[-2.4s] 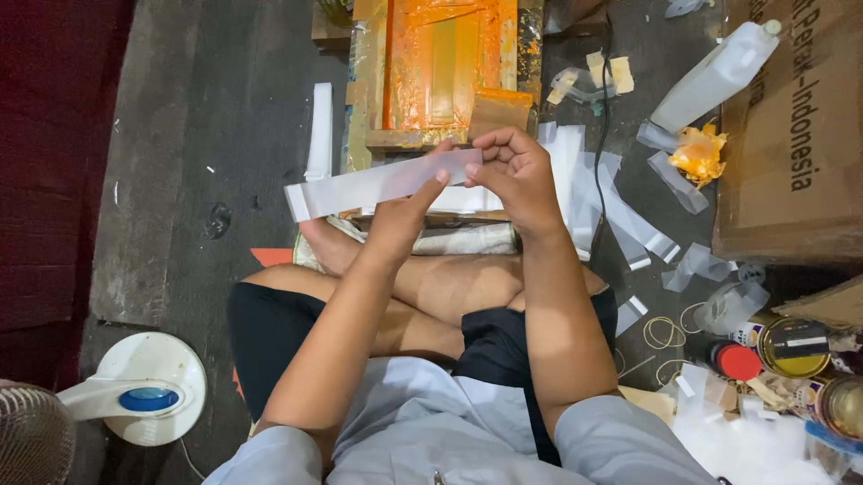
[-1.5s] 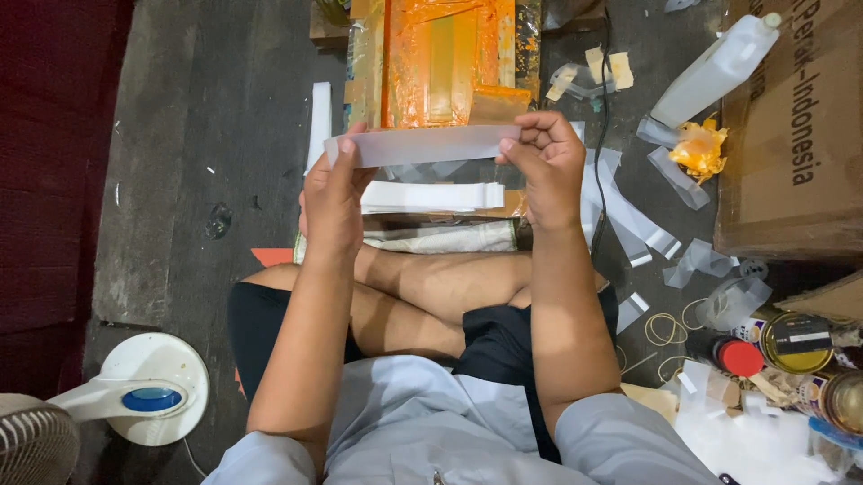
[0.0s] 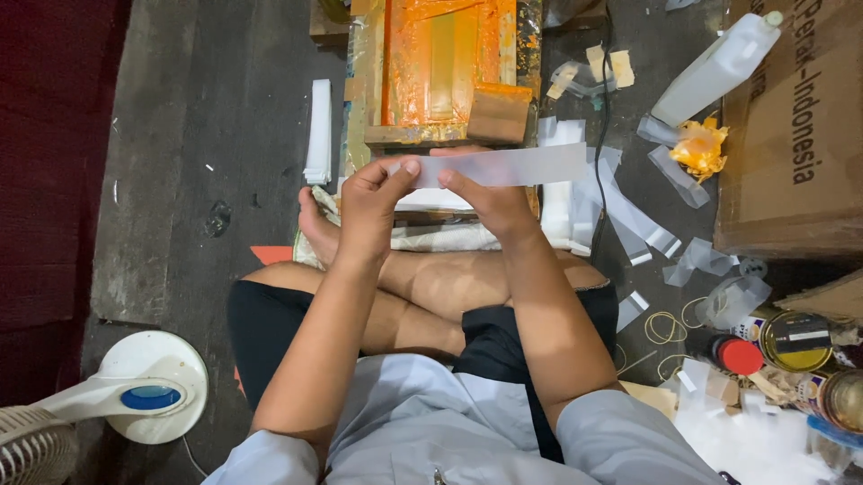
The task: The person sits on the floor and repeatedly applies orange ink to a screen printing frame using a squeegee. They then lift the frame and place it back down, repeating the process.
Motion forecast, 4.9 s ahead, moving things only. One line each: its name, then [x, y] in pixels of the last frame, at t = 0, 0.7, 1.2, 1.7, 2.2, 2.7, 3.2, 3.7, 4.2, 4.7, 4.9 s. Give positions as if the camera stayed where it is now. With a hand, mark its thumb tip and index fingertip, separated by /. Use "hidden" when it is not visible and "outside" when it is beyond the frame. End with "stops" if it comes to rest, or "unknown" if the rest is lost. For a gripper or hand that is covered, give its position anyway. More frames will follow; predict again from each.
translucent plastic strip: [488, 168] [465, 153] [458, 150] [418, 165] [376, 203] [338, 167] [301, 125] [314, 119] [325, 124] [327, 131] [328, 131]
left hand: [418, 164]/[415, 159] [391, 158]/[390, 151] [379, 158]/[378, 155] [340, 187]/[338, 184] [302, 243]/[295, 227] [271, 201]/[261, 200] [259, 192]/[268, 174] [290, 180]/[298, 165] [304, 172]/[307, 162] [322, 163]/[316, 151] [330, 162]/[323, 156]
right hand: [439, 174]/[438, 154] [489, 141]/[482, 137] [535, 126]/[509, 129] [489, 146]/[483, 137] [417, 193]/[417, 182] [360, 159]/[355, 157] [280, 87]/[269, 80] [297, 74]/[284, 79] [309, 84]/[304, 81] [299, 103]/[303, 79] [297, 119]/[299, 88]

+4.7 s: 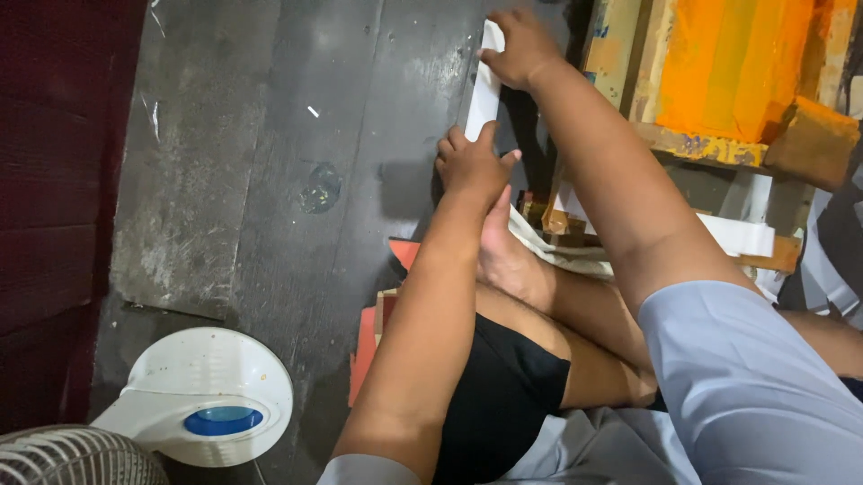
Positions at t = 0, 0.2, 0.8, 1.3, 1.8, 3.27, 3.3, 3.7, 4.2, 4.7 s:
stack of white plastic strips: [738, 236] [738, 236] [738, 236] [738, 236] [738, 236] [702, 241] [702, 241] [692, 237] [693, 238] [686, 235]
left hand: [515, 150]/[495, 126] [534, 152]/[500, 134] [519, 162]/[495, 141] [528, 141]/[489, 89] [615, 199]/[615, 121] [622, 255]/[639, 198] [622, 255]/[636, 197] [614, 253]/[606, 195] [633, 260]/[631, 195] [619, 253]/[629, 210]
right hand: [479, 49]/[489, 12] [468, 72]/[477, 26] [471, 64]/[474, 32] [489, 64]/[492, 6] [748, 216]/[777, 176] [774, 291]/[793, 239] [774, 292]/[795, 240] [776, 290]/[803, 241] [764, 284]/[791, 232] [773, 278]/[786, 242]

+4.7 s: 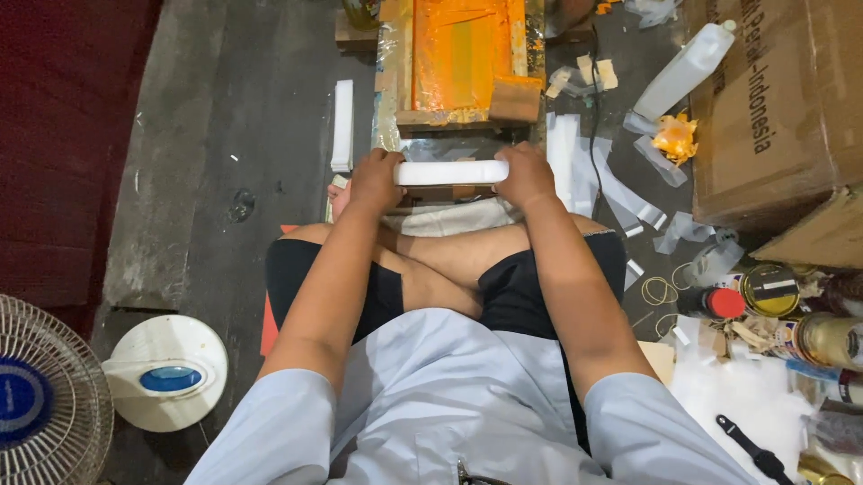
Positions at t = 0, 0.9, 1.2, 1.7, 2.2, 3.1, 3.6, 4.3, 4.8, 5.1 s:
translucent plastic strip: hidden hidden hidden [451, 156] [449, 150] [430, 120] [454, 122] [460, 120] [477, 101] [496, 122]
left hand: [404, 190]/[401, 161] [406, 186]/[408, 154] [404, 180]/[411, 157] [403, 172]/[408, 148] [405, 164]/[407, 139] [452, 131]/[448, 105] [473, 109]/[476, 93] [391, 114]/[397, 97] [396, 115]/[407, 95] [432, 122]/[441, 105]
right hand: [495, 181]/[497, 157] [491, 177]/[493, 149] [499, 170]/[495, 151] [499, 160]/[495, 144] [500, 150]/[500, 145] [483, 117]/[487, 108] [499, 119]/[499, 110] [522, 111]/[523, 105] [560, 110]/[510, 70] [474, 128]/[458, 85]

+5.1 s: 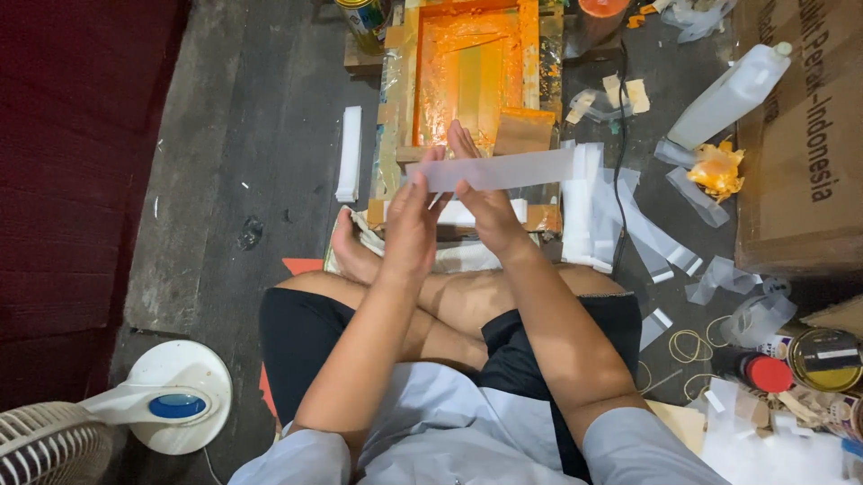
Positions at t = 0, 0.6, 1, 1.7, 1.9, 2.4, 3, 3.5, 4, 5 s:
translucent plastic strip: [491, 171] [500, 171] [455, 163] [446, 158] [443, 158] [440, 155] [437, 157] [403, 185] [420, 189] [475, 160]
left hand: [418, 173]/[433, 149] [418, 174]/[424, 152] [375, 165]/[376, 140] [372, 167]/[361, 161] [368, 169]/[363, 163] [370, 169]/[368, 171] [375, 170]/[350, 159] [430, 167]/[429, 136] [441, 168]/[443, 139] [390, 162]/[402, 135]
right hand: [461, 183]/[450, 129] [482, 164]/[462, 126] [500, 150]/[487, 113] [497, 142]/[506, 138] [503, 142]/[507, 134] [505, 144]/[505, 135] [504, 153]/[510, 135] [465, 171]/[473, 154] [451, 183]/[459, 164] [541, 145]/[530, 121]

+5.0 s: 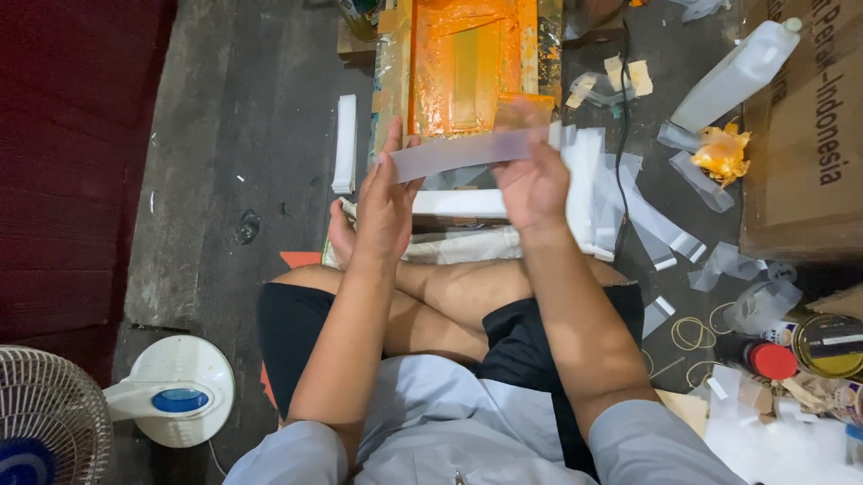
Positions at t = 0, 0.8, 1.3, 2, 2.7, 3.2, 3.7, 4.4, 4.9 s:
translucent plastic strip: [469, 150] [458, 151] [427, 149] [395, 170] [394, 182] [438, 179] [467, 122] stops
wooden screen printing frame with orange ink: [465, 63] [465, 63] [465, 63] [465, 63] [457, 48] outside outside outside outside
wooden squeegee: [523, 115] [523, 115] [523, 115] [523, 115] [504, 99] [509, 13] outside outside outside
left hand: [382, 153]/[393, 125] [375, 158]/[379, 128] [378, 159]/[383, 142] [410, 187]/[405, 160] [405, 209]/[390, 179] [441, 199]/[426, 174] [459, 141]/[439, 113] [482, 180]/[469, 145] [479, 175]/[466, 150]
right hand: [538, 132]/[525, 107] [506, 126]/[503, 121] [487, 153]/[491, 142] [492, 126]/[507, 73] [497, 149]/[494, 72] [503, 73]/[516, 34] [503, 70]/[522, 28] stops

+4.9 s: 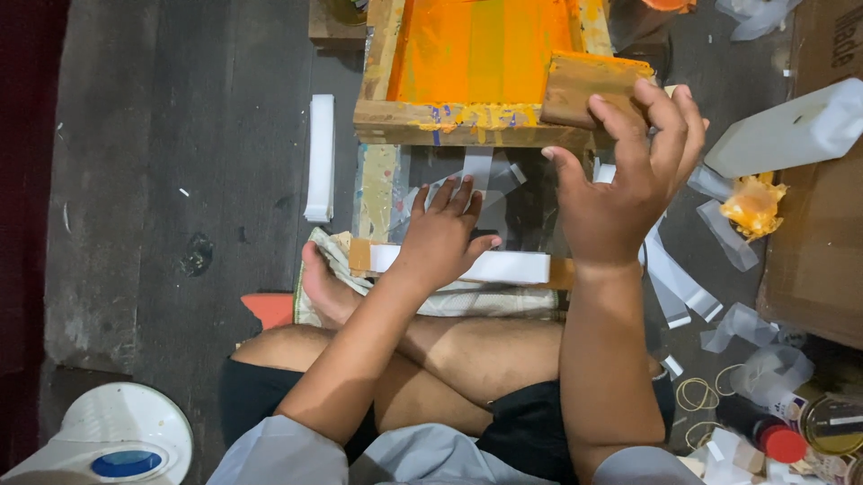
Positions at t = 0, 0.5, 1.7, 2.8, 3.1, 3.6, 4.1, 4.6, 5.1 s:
wooden screen printing frame with orange ink: [485, 43] [485, 44] [484, 64] [484, 78] [485, 81] [485, 84] [483, 95] stops
wooden squeegee: [595, 90] [593, 90] [578, 117] [569, 131] [569, 134] [567, 141] [546, 162] [531, 177] [535, 180]
left hand: [496, 239]/[477, 198] [497, 240]/[476, 201] [432, 167]/[350, 128] [426, 168]/[426, 161] [425, 171]/[428, 167] [432, 174]/[428, 171] [433, 188]/[434, 190] [448, 203]/[429, 133] [442, 194]/[398, 125]
right hand: [551, 135]/[597, 103] [551, 135]/[597, 103] [545, 156]/[581, 102] [540, 172]/[572, 105] [540, 173]/[568, 106] [538, 181]/[562, 109] [530, 201]/[533, 128] [525, 211]/[524, 127] [529, 217]/[529, 135]

